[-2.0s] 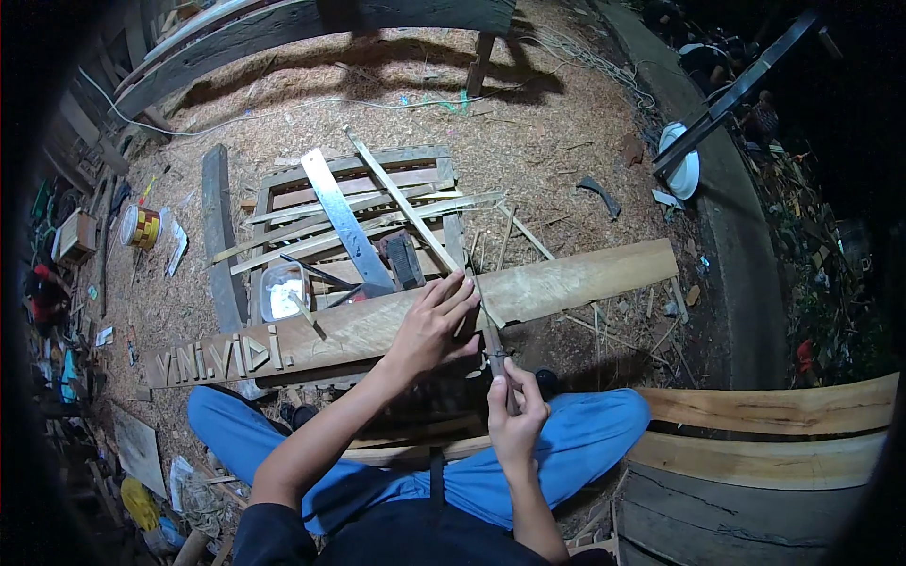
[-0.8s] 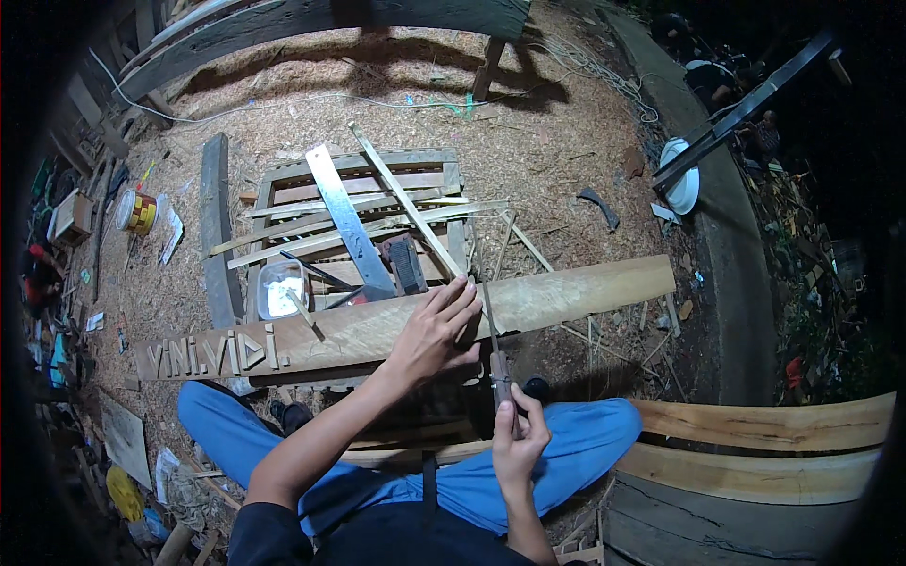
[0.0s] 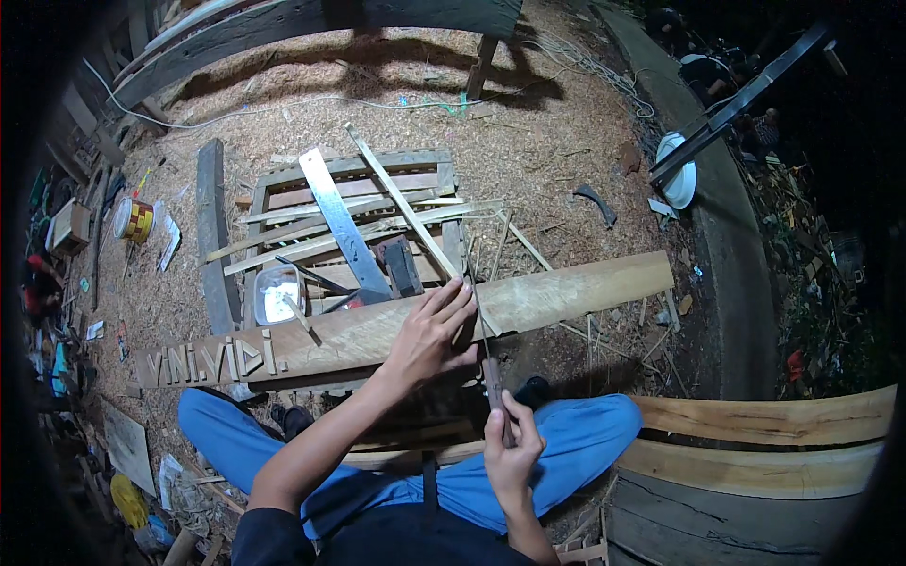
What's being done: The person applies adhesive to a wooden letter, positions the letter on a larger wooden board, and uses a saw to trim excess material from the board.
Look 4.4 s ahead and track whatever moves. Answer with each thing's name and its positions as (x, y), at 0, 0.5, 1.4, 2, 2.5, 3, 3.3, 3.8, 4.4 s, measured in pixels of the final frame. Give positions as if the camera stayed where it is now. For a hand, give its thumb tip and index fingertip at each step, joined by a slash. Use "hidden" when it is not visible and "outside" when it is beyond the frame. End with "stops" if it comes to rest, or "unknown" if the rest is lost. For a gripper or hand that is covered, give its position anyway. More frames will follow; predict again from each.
hand saw with wooden handle: (487, 350) (482, 340) (486, 349) (490, 351) (485, 335) (487, 325) (487, 327) (493, 352) (491, 358)
right hand: (492, 404)/(500, 385) (490, 398)/(498, 379) (491, 404)/(499, 385) (497, 403)/(502, 387) (494, 393)/(502, 374) (499, 385)/(507, 367) (500, 389)/(506, 371) (500, 405)/(507, 388) (500, 412)/(506, 396)

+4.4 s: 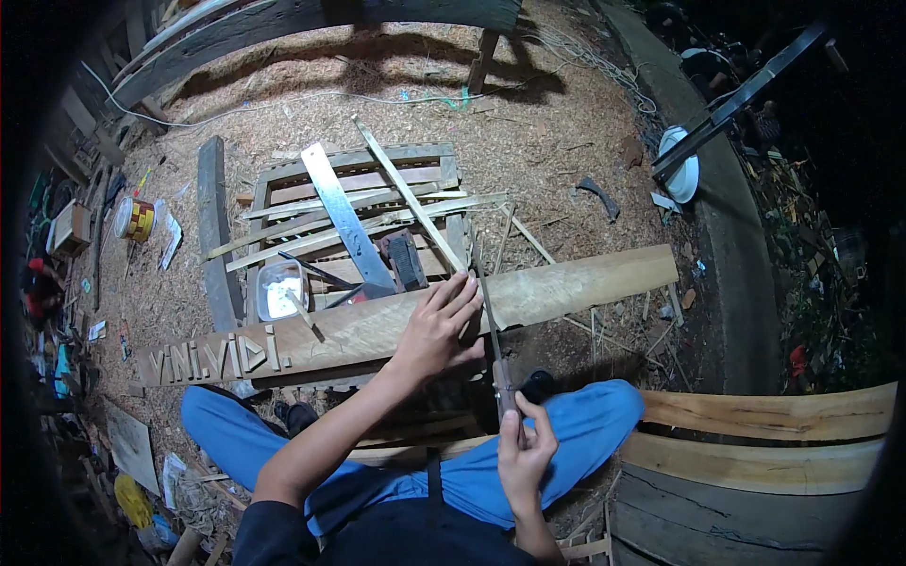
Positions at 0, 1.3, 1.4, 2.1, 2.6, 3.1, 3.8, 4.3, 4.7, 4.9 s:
hand saw with wooden handle: (497, 350) (495, 316) (494, 323) (498, 343) (493, 326) stops
right hand: (507, 404)/(512, 388) (508, 382)/(512, 366) (506, 385)/(509, 370) (510, 395)/(513, 378) (505, 385)/(509, 370) (507, 382)/(511, 365) (510, 390)/(514, 375) stops

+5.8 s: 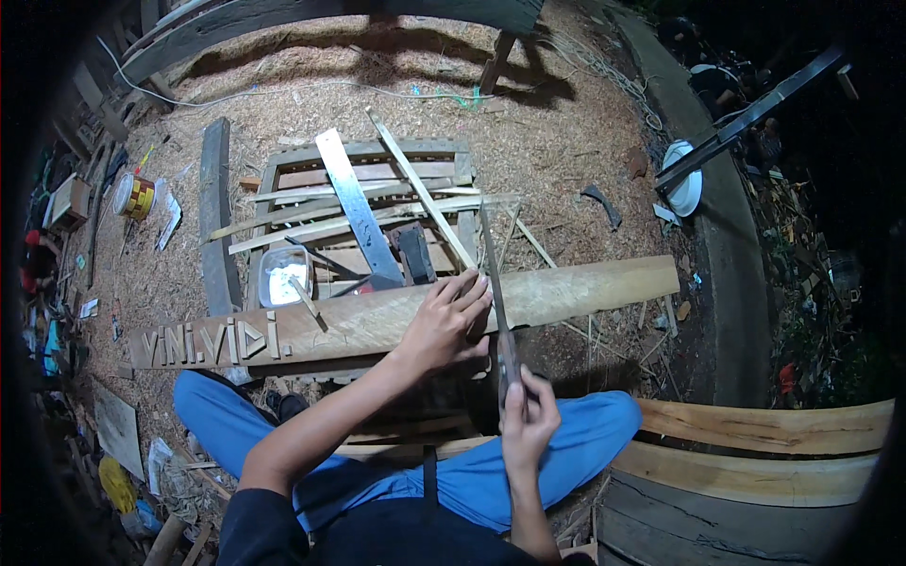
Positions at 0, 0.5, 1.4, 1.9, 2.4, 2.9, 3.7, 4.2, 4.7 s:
hand saw with wooden handle: (503, 320) (504, 347) (507, 346) (503, 316) (504, 322) (508, 345) (502, 318) (506, 338) (503, 325)

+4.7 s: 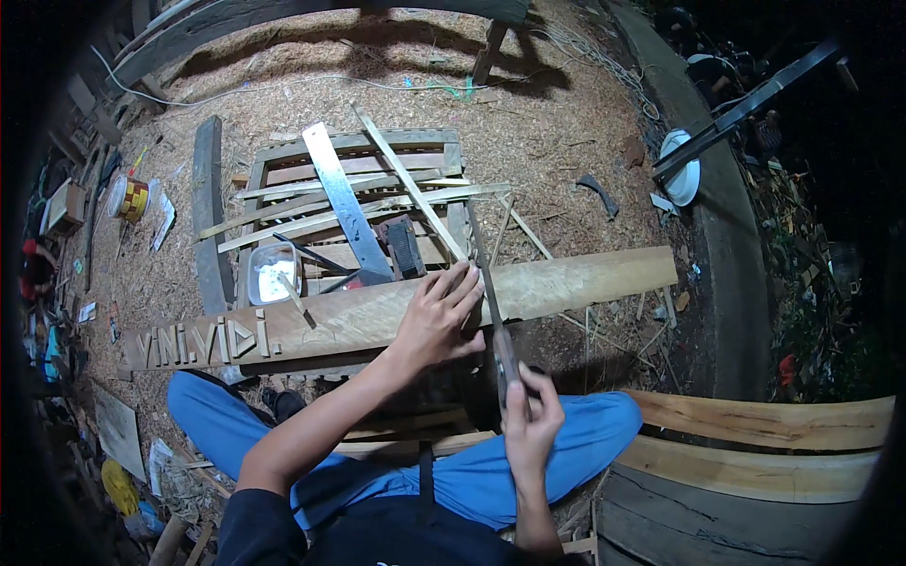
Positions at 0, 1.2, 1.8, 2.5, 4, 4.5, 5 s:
hand saw with wooden handle: (497, 318) (492, 308) (500, 310) (545, 300) (541, 270) stops
long thin wooden strip: (428, 211) (424, 206) (425, 214) (426, 220) (480, 245) (375, 275) (241, 453)
left hand: (478, 335)/(479, 280) (477, 336)/(478, 280) (479, 331)/(478, 278) (470, 299)/(480, 275) (525, 301)/(570, 275) (458, 319)/(511, 284) (264, 364)/(253, 340)
right hand: (512, 382)/(515, 367) (506, 364)/(510, 348) (518, 372)/(520, 358) (546, 329)/(555, 312) (583, 330)/(610, 314) (541, 312)/(553, 294) (286, 312)/(264, 286)

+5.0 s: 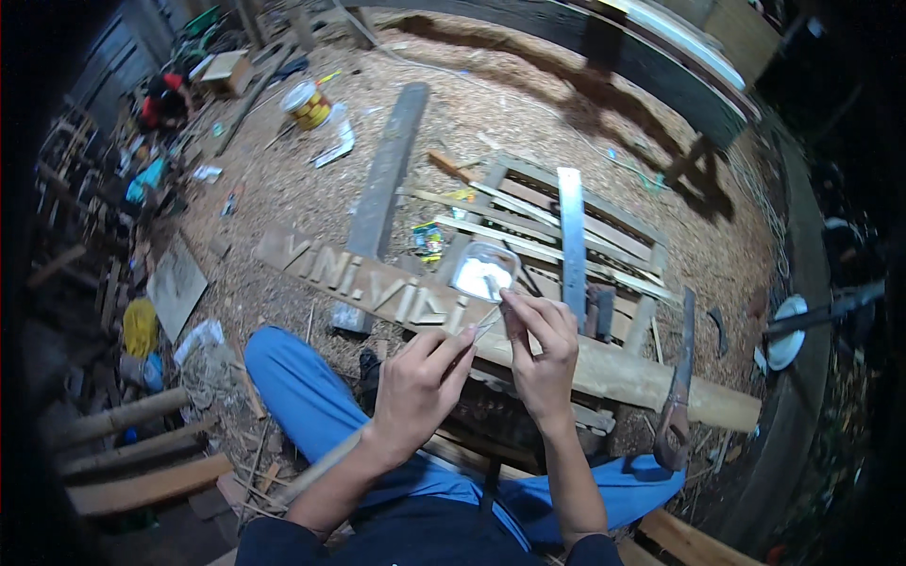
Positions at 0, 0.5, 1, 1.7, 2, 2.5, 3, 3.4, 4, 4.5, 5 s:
hand saw with wooden handle: (681, 382) (681, 382) (681, 382) (681, 382) (681, 382) (681, 382) (681, 382) (681, 382) (681, 382) (688, 376) (661, 386)
long thin wooden strip: (389, 413) (380, 396) (377, 396) (379, 393) (384, 394) (422, 417) (605, 243) (633, 282) (626, 315) (629, 309) (634, 309)
left hand: (470, 351)/(474, 326) (405, 336)/(399, 318) (395, 327)/(393, 316) (395, 326)/(392, 317) (406, 329)/(404, 311) (497, 348)/(504, 328) (610, 361)/(624, 362) (624, 369)/(633, 356) (626, 370)/(627, 347) (622, 393)/(621, 343) (611, 409)/(636, 323)
right hand: (511, 318)/(510, 288) (412, 296)/(409, 262) (407, 285)/(409, 274) (403, 284)/(405, 273) (416, 297)/(421, 275) (527, 325)/(530, 294) (618, 392)/(630, 384) (625, 393)/(636, 385) (629, 399)/(648, 391) (635, 415)/(668, 394) (632, 435)/(655, 417)

